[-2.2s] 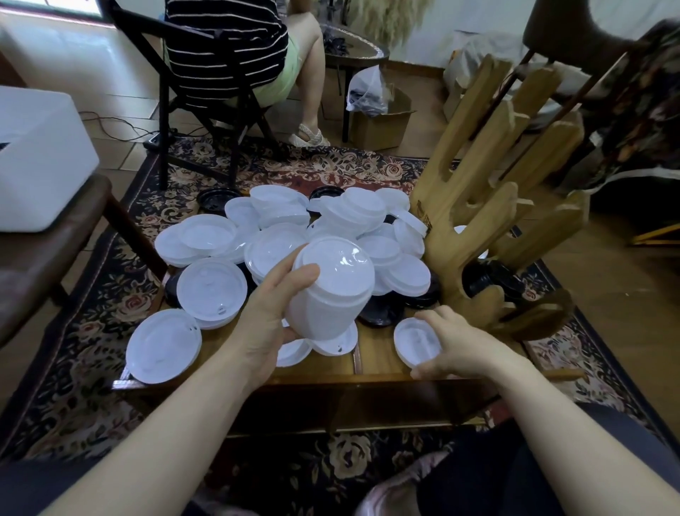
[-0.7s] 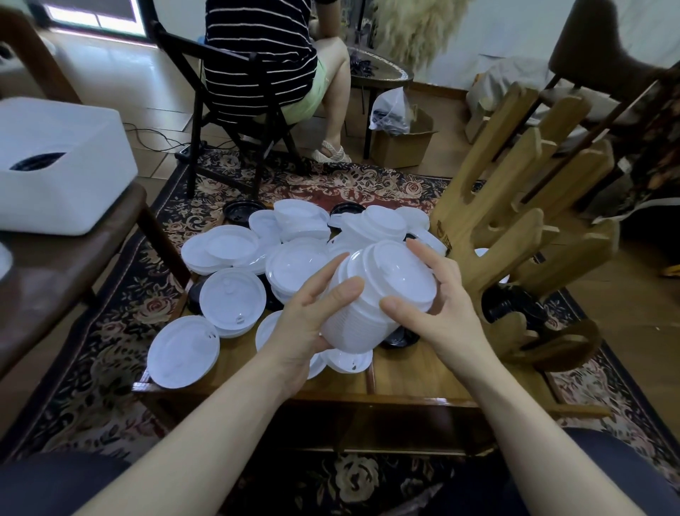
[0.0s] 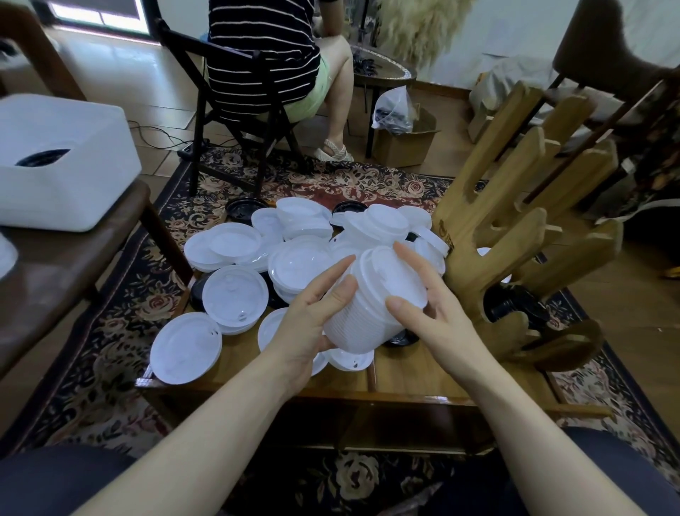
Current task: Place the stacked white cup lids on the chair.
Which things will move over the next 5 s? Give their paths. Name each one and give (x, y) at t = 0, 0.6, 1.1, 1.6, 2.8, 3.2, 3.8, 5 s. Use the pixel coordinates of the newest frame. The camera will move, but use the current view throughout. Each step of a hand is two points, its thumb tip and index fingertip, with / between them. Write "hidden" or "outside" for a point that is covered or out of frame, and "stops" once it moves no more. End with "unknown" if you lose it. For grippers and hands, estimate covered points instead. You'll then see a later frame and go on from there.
tall stack of white cup lids: (367, 304) (369, 309) (363, 287) (358, 292) (336, 300) (330, 292) (339, 304) (345, 308)
white cup lid: (397, 267) (397, 267) (397, 267) (397, 267) (397, 267) (399, 266) (366, 274) (354, 285)
left hand: (354, 274)/(360, 253) (362, 278)/(364, 259) (344, 261)/(354, 243) (345, 258)/(354, 246) (323, 278)/(329, 255) (323, 278)/(328, 248) (332, 276)/(334, 253) (341, 282)/(342, 266)
right hand: (390, 299)/(392, 243) (382, 311)/(386, 252) (397, 275)/(375, 256) (388, 289)/(372, 259) (406, 262)/(413, 239) (386, 275)/(406, 249) (376, 299)/(372, 248) (363, 314)/(357, 264)

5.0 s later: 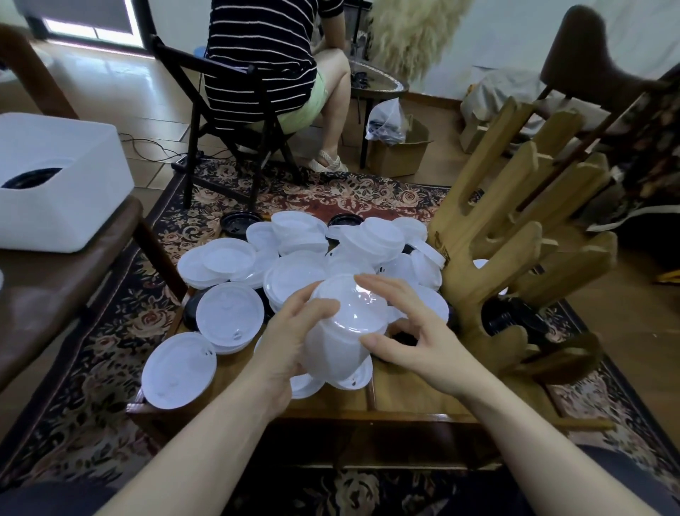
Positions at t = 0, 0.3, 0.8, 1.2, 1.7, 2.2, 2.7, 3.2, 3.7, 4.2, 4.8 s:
tall stack of white cup lids: (343, 328) (345, 331) (347, 324) (349, 322) (353, 329) (354, 327) (356, 328) (353, 329) (351, 331) (344, 304) (334, 293)
white cup lid: (429, 304) (429, 304) (422, 305) (393, 273) (375, 290) (372, 297) (371, 300) (362, 303) (361, 305) hidden hidden
left hand: (338, 301)/(339, 283) (337, 305)/(339, 285) (343, 303)/(347, 278) (348, 295)/(340, 269) (336, 287)/(347, 286) (348, 288)/(350, 277) (339, 289)/(347, 277) (338, 285)/(348, 282) (342, 293)/(349, 282) (318, 270)/(330, 270) (315, 266)/(321, 246)
right hand: (361, 334)/(355, 282) (417, 286)/(427, 259) (411, 316)/(433, 280) (397, 294)/(401, 244) (380, 319)/(368, 274) (372, 331)/(358, 282) (383, 326)/(366, 280) (379, 334)/(359, 287) (365, 333)/(353, 289) (378, 281)/(368, 258) (372, 266)/(347, 248)

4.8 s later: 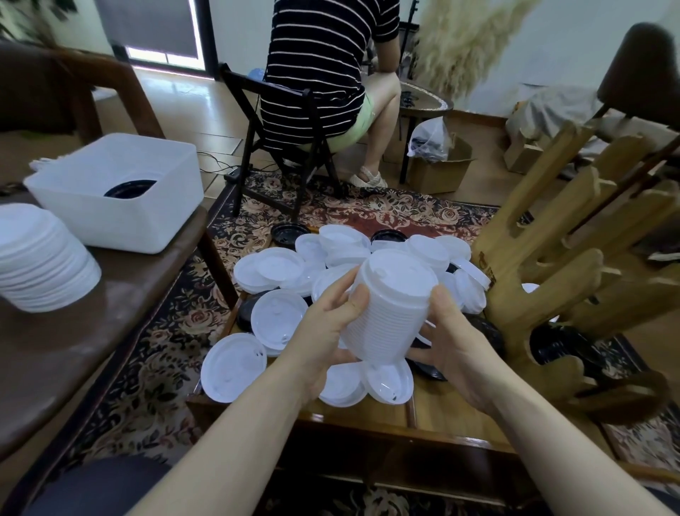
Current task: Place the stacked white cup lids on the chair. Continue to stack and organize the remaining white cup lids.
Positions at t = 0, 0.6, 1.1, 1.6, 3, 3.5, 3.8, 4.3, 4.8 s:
tall stack of white cup lids: (388, 307) (385, 300) (369, 280) (272, 296) outside outside outside outside hidden
short stack of white cup lids: (388, 381) (388, 381) (388, 381) (388, 381) (388, 381) (388, 381) (388, 381) (385, 372) (408, 336)
left hand: (371, 280)/(375, 261) (387, 278)/(382, 259) (352, 264)/(340, 231) (184, 281)/(190, 232) outside (45, 404)/(13, 366) (206, 330)/(216, 295) (356, 352)/(358, 321) (379, 347)/(372, 329)
right hand: (430, 284)/(399, 265) (414, 303)/(407, 272) (396, 281)/(391, 250) (258, 314)/(279, 248) outside (145, 338)/(150, 289) (344, 338)/(341, 302) (384, 410)/(389, 390) (439, 340)/(424, 339)

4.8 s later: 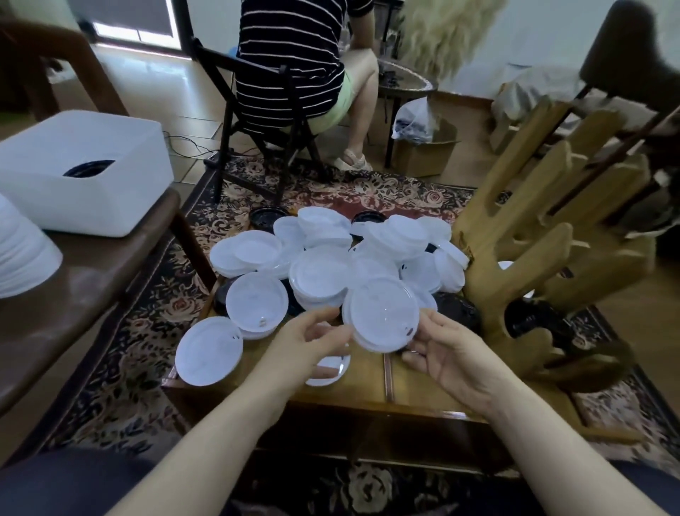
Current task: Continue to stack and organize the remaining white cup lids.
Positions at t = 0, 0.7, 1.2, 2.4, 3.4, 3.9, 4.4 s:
short stack of white cup lids: (381, 314) (359, 334) (352, 343) (351, 322) (359, 315) (355, 312) (280, 276)
white cup lid: (423, 300) (423, 300) (409, 304) (376, 302) (366, 306) (358, 305) hidden
white cup lid: (328, 368) (328, 368) (328, 368) (328, 368) (328, 368) (328, 368) (307, 347)
left hand: (352, 325)/(347, 308) (358, 342)/(352, 324) (349, 335)/(341, 313) (341, 302)/(346, 301) (328, 297)/(347, 292) (352, 308)/(345, 293) (276, 268)/(274, 258)
right hand: (412, 316)/(398, 316) (384, 333)/(374, 333) (406, 324)/(410, 313) (395, 309)/(388, 285) (382, 307)/(379, 293) (374, 309)/(376, 293) (332, 387)/(320, 361)

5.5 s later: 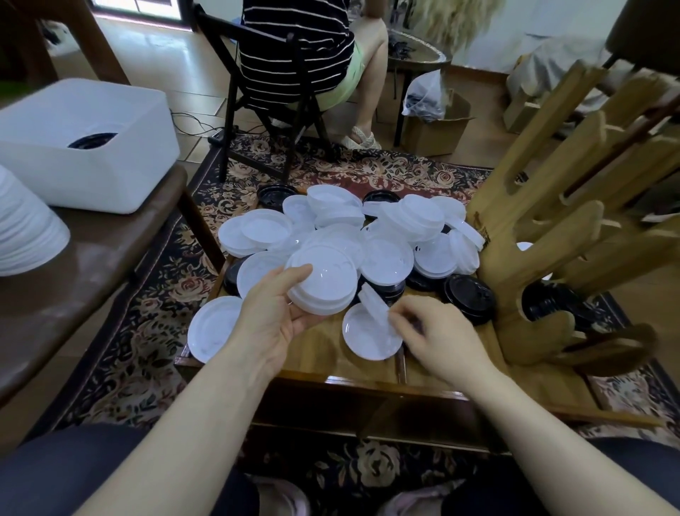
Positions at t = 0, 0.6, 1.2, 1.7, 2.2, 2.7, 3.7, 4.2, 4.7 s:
short stack of white cup lids: (322, 279) (361, 296) (376, 294) (377, 292) (369, 291) (341, 283) (351, 283) (362, 289) (370, 288)
white cup lid: (374, 304) (392, 271) (391, 276) (382, 283) (371, 284) hidden hidden hidden hidden
white cup lid: (370, 334) (370, 334) (370, 334) (370, 334) (370, 334) (369, 332) (412, 265) (388, 269) (384, 268)
left hand: (311, 267)/(312, 260) (349, 272)/(358, 269) (342, 275)/(361, 273) (371, 283)/(376, 276) (349, 281)/(356, 280) (331, 275)/(334, 270) (340, 276)/(335, 244) (343, 269)/(346, 244) (340, 267)/(349, 248)
right hand: (393, 317)/(392, 329) (422, 269)/(401, 270) (410, 273)/(402, 287) (404, 275)/(403, 283) (405, 276)/(400, 283) (384, 383)/(379, 367) (442, 267)/(419, 251) (409, 290)/(406, 255) (410, 287)/(406, 258)

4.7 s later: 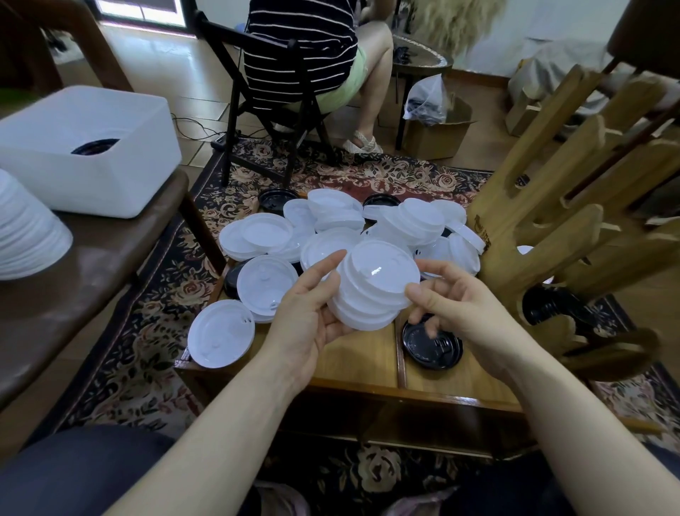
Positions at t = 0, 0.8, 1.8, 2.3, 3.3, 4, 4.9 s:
short stack of white cup lids: (369, 291) (368, 292) (322, 301) (313, 296) (349, 310) (361, 300) (359, 302)
white cup lid: (381, 272) (371, 284) hidden hidden hidden hidden hidden
white cup lid: (392, 255) (392, 255) (382, 262) (337, 255) (367, 281) (367, 279) (359, 291)
left hand: (339, 271)/(348, 252) (355, 273)/(348, 250) (319, 294)/(305, 262) (307, 290)/(293, 262) (343, 279)/(336, 263) (340, 264)/(357, 269) (357, 295)/(343, 262)
right hand: (408, 291)/(405, 262) (402, 290)/(398, 268) (384, 287)/(384, 262) (360, 273)/(360, 272) (363, 326)/(391, 254) (358, 315)/(387, 262) (361, 309)/(374, 270)

